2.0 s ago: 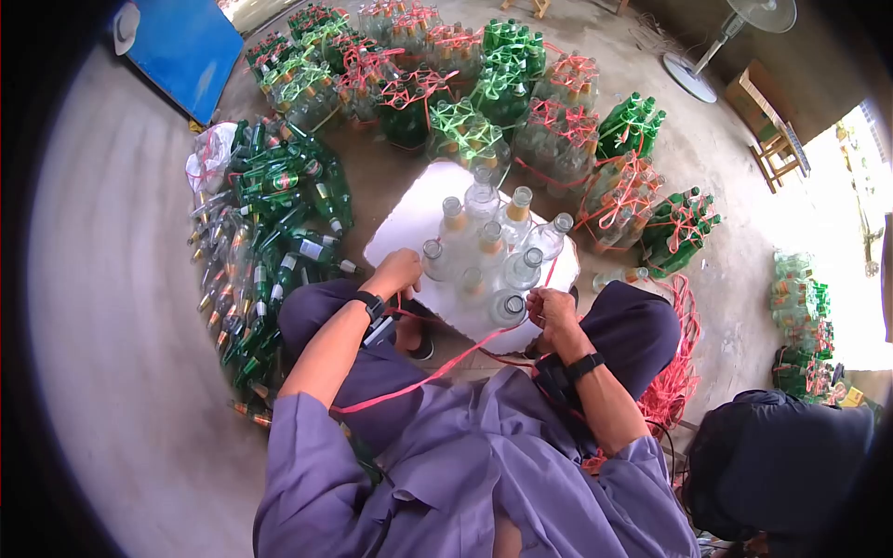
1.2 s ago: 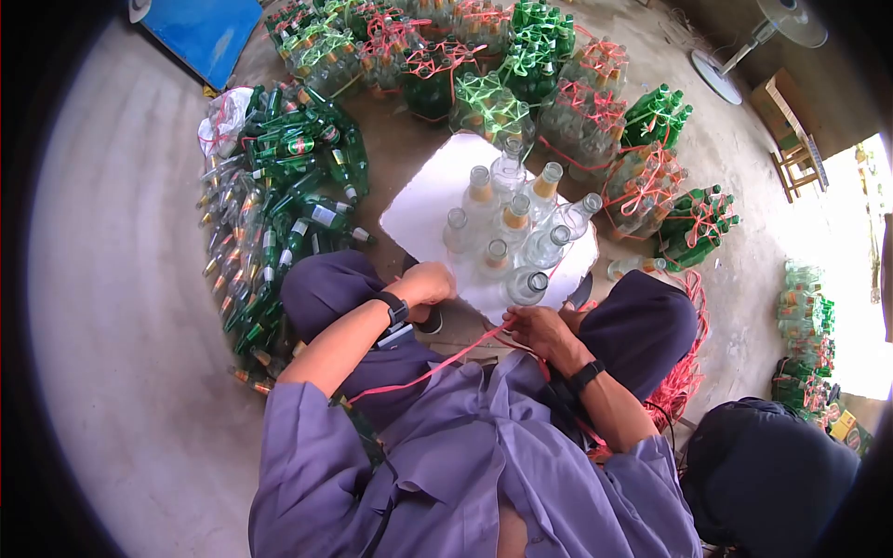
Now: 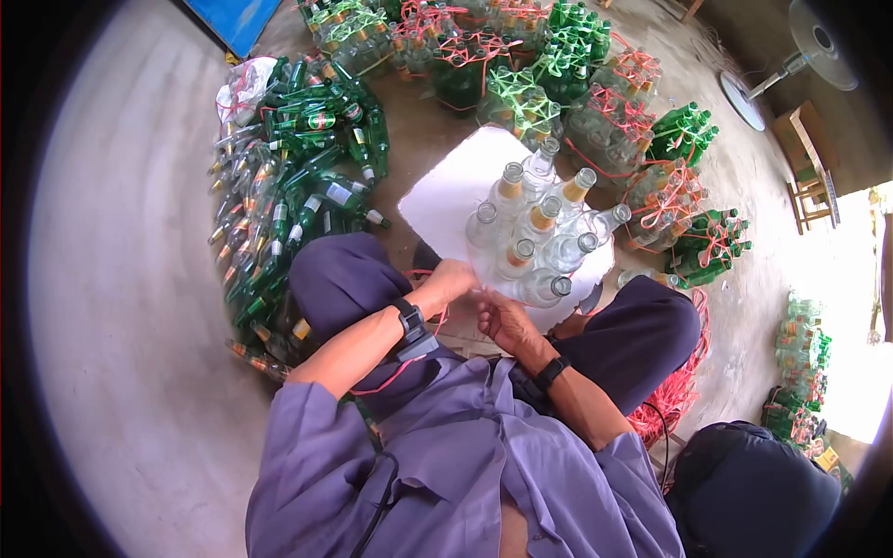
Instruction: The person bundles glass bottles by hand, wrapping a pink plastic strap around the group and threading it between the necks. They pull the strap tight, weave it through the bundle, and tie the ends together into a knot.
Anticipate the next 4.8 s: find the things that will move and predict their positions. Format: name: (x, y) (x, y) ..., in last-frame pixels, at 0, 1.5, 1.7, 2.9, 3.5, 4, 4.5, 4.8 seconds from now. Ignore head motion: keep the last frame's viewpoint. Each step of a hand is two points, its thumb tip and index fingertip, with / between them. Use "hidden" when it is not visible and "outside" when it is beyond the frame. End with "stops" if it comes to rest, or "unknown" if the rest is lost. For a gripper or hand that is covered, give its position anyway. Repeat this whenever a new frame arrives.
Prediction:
pink plastic strap: (479, 289) (505, 304) (506, 302) (568, 280) (568, 280) (504, 324) (505, 324) (501, 318)
left hand: (486, 281)/(484, 287) (498, 304)/(500, 306) (500, 302)/(501, 305) (562, 304)/(566, 282) (554, 303)/(562, 283) (458, 191)/(474, 197) (483, 201)/(497, 199) (481, 199)/(496, 199)
right hand: (488, 288)/(479, 297) (503, 302)/(507, 308) (505, 302)/(508, 309) (503, 299)/(503, 311) (519, 302)/(517, 314) (527, 303)/(524, 299) (516, 308)/(521, 299) (508, 308)/(517, 298)

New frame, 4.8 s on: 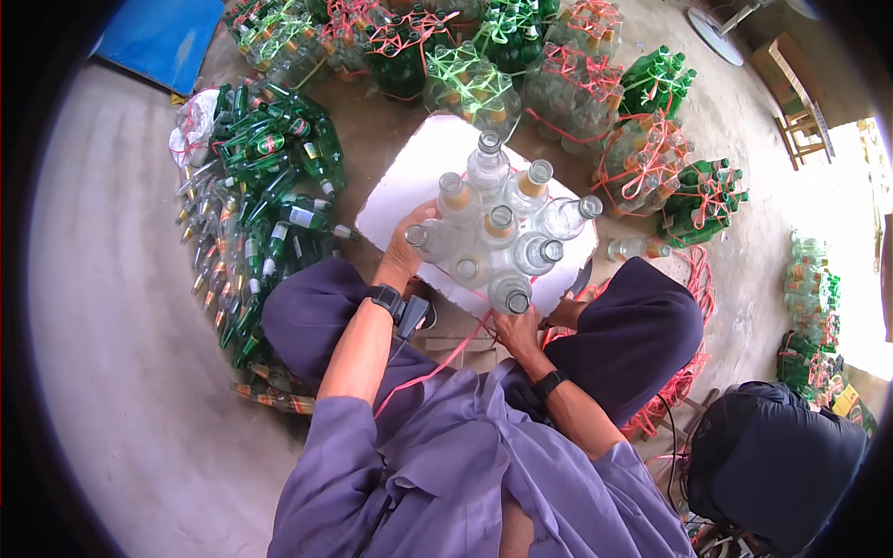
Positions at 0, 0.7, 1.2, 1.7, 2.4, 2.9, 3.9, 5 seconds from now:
left hand: (430, 211)/(449, 203) (429, 211)/(444, 206) (411, 238)/(417, 239) (496, 323)/(498, 311) (488, 313)/(480, 315) (479, 307)/(477, 298) (480, 316)/(485, 312) (484, 313)/(484, 322)
right hand: (490, 309)/(498, 295) (487, 301)/(496, 292) (500, 310)/(506, 307) (494, 314)/(494, 319) (499, 319)/(495, 323) (492, 326)/(492, 331) (499, 317)/(496, 320) (490, 313)/(491, 312)

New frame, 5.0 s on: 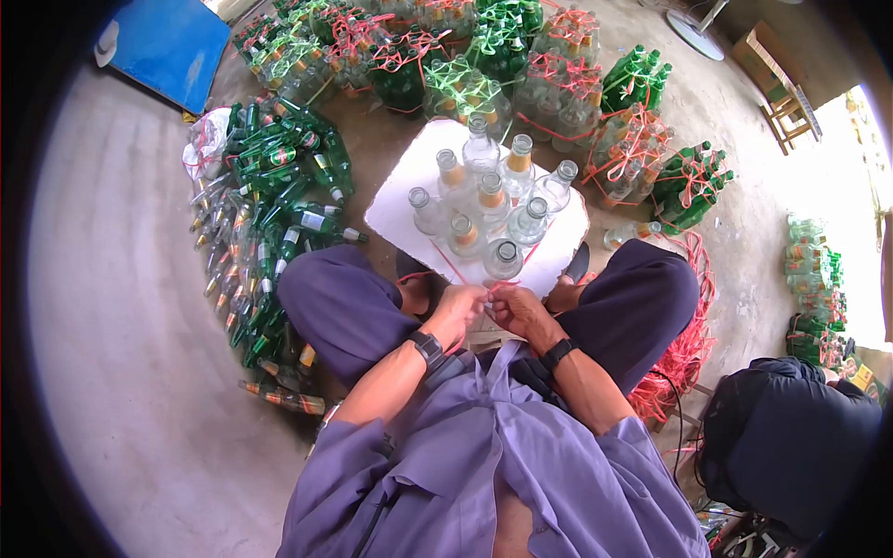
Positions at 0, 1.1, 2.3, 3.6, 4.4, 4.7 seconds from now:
left hand: (484, 291)/(485, 299) (469, 282)/(467, 279) (474, 264)/(465, 272) (471, 272)/(466, 278) (491, 288)/(495, 289) (494, 287)/(497, 291)
right hand: (491, 289)/(491, 289) (536, 266)/(531, 273) (542, 253)/(540, 259) (532, 252)/(534, 255) (548, 254)/(550, 262) (549, 256)/(550, 265)

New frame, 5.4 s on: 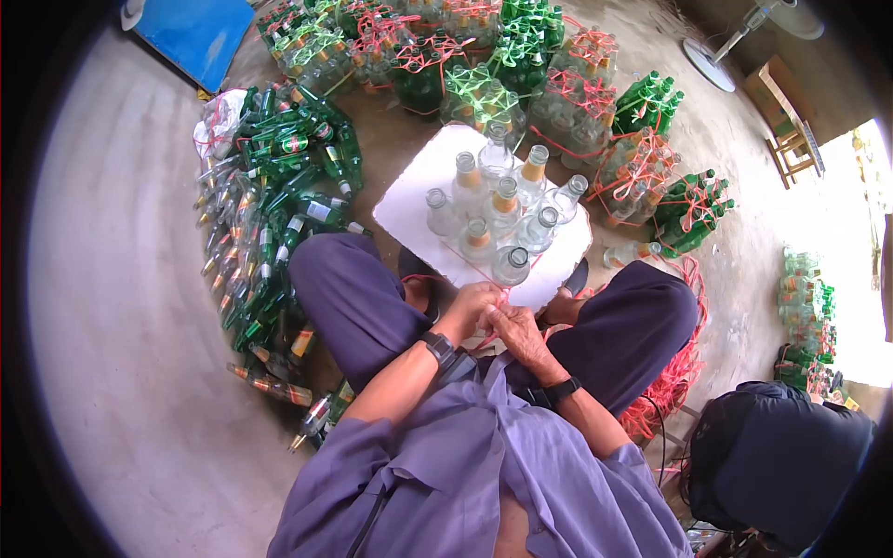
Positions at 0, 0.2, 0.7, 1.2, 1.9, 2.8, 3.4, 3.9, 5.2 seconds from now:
right hand: (491, 307)/(486, 327) (479, 319)/(477, 337) (501, 302)/(498, 302) (506, 296)/(503, 302) (507, 294)/(505, 299) (510, 291)/(517, 286) (512, 292)/(522, 284) (510, 291)/(519, 285) (509, 293)/(514, 286)

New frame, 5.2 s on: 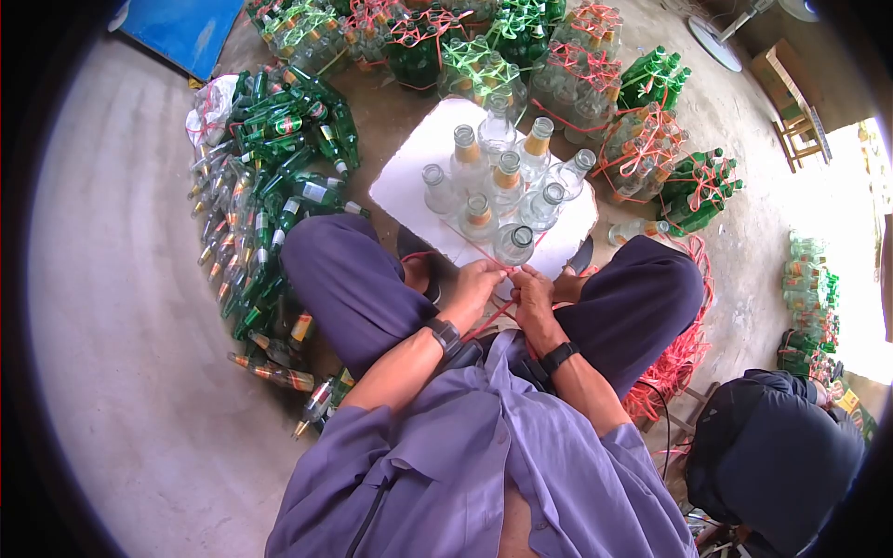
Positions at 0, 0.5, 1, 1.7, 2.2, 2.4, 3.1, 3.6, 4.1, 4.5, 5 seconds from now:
left hand: (504, 270)/(506, 270) (503, 272)/(501, 274) (505, 275)/(500, 273) (507, 272)/(501, 273) (501, 271)/(501, 275) (497, 267)/(497, 274) (497, 267)/(495, 273) (499, 269)/(502, 277) (501, 268)/(503, 274) (490, 262)/(494, 267) (503, 277)/(512, 291)
right hand: (512, 273)/(517, 265) (510, 273)/(515, 268) (514, 273)/(509, 267) (512, 273)/(513, 268) (513, 276)/(519, 273) (525, 273)/(527, 269) (521, 273)/(522, 272) (518, 274)/(518, 284) (513, 269)/(513, 281) (521, 269)/(521, 280) (523, 266)/(522, 278)

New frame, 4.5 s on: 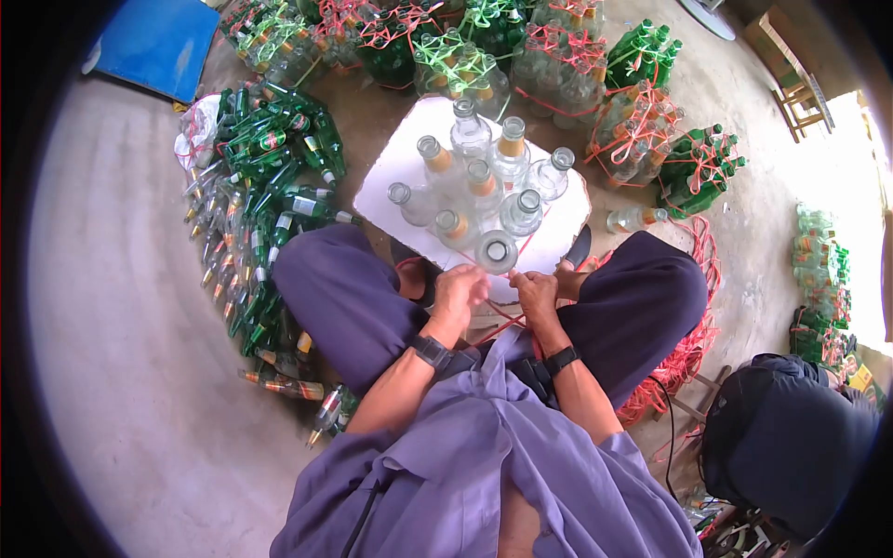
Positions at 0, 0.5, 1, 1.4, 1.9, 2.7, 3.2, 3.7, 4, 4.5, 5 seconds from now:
pink plastic strap: (502, 275) (504, 276) (490, 323) (482, 321) (517, 349) (505, 305) (494, 285) (497, 272) (497, 275) (505, 283) (511, 288)
left hand: (476, 269)/(481, 273) (490, 284)/(502, 296) (464, 341)/(474, 327) (403, 372)/(427, 352) (469, 327)/(498, 322) (503, 312)/(510, 304) (452, 254)/(462, 269) (463, 281)/(476, 287) (480, 287)/(500, 260) (504, 267)/(510, 237) (513, 270)/(509, 247)
right hand: (511, 272)/(513, 282) (513, 268)/(513, 281) (519, 268)/(518, 276) (533, 265)/(527, 266) (524, 290)/(521, 302) (513, 327)/(516, 342) (526, 319)/(518, 325) (514, 277)/(504, 292) (496, 270)/(488, 287) (510, 283)/(505, 298) (519, 279)/(517, 296)

